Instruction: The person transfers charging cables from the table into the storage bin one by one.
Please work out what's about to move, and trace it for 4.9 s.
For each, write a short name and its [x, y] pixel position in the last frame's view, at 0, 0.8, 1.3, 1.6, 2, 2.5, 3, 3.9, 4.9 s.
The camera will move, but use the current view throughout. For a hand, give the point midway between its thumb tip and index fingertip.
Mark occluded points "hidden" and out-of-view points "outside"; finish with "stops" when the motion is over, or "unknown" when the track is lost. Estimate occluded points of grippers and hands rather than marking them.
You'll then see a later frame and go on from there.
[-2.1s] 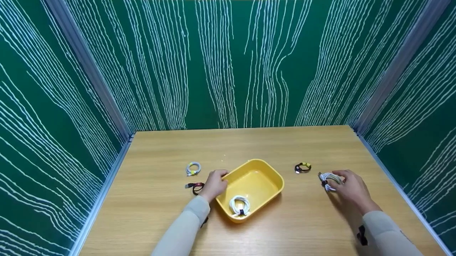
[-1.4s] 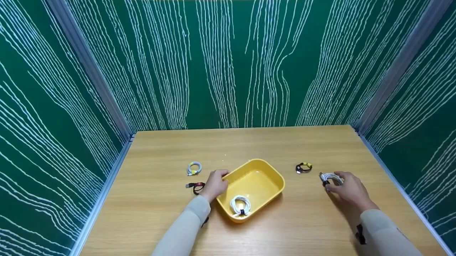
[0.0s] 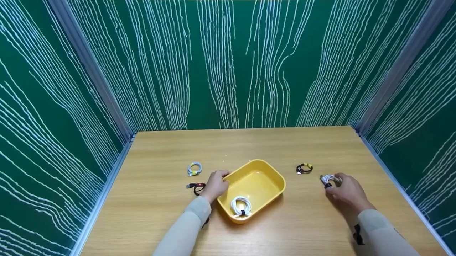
coiled white cable with black strap: [331, 181] [334, 179] [334, 178] [333, 178] [329, 174] [323, 172] [319, 172] [314, 175] [304, 174]
right hand: [341, 182] [344, 179] [344, 178] [342, 177] [336, 173] [330, 171] [325, 171] [321, 173] [311, 172]

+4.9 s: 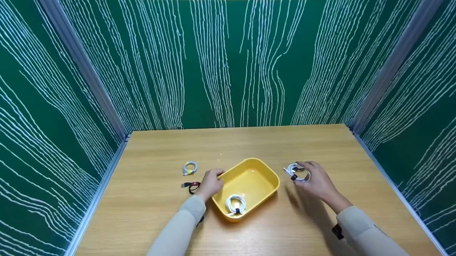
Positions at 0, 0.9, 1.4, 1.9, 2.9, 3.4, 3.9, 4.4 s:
coiled white cable with black strap: [298, 172] [288, 171] [283, 172] [281, 173] [272, 176] [268, 178] [265, 179] [261, 181]
right hand: [305, 170] [296, 169] [291, 172] [288, 172] [279, 175] [276, 177] [273, 178] [269, 181]

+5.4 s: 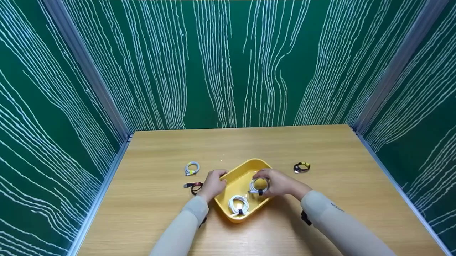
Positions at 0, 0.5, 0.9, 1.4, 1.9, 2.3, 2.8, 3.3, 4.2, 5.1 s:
coiled white cable with black strap: [259, 186] [257, 190] [256, 193] [254, 195] stops

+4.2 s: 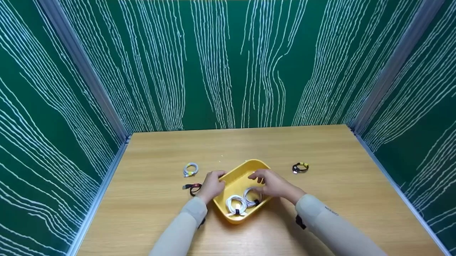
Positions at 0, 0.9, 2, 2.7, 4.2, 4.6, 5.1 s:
right hand: [260, 183] [264, 178] [273, 174] [279, 172] [290, 173] [293, 173] [296, 171]

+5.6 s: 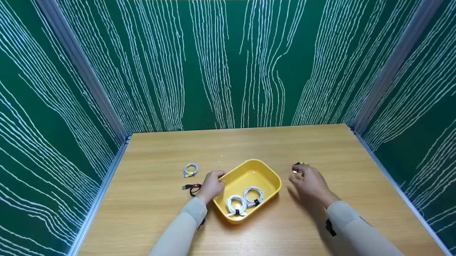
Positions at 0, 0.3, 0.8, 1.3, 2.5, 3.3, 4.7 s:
coiled black cable with yellow ties: [300, 167] [300, 167] [299, 168] [299, 168] [299, 168] [300, 171] [287, 167]

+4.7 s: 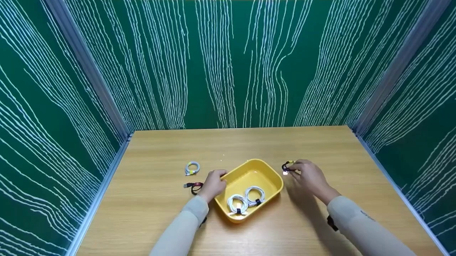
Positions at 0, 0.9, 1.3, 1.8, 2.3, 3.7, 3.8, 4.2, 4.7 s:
coiled black cable with yellow ties: [289, 167] [282, 168] [279, 169] [271, 172] [266, 174] [250, 182] [249, 182] [244, 184] [240, 185]
right hand: [298, 170] [291, 172] [288, 173] [280, 175] [275, 178] [260, 186] [259, 186] [254, 186] [252, 186]

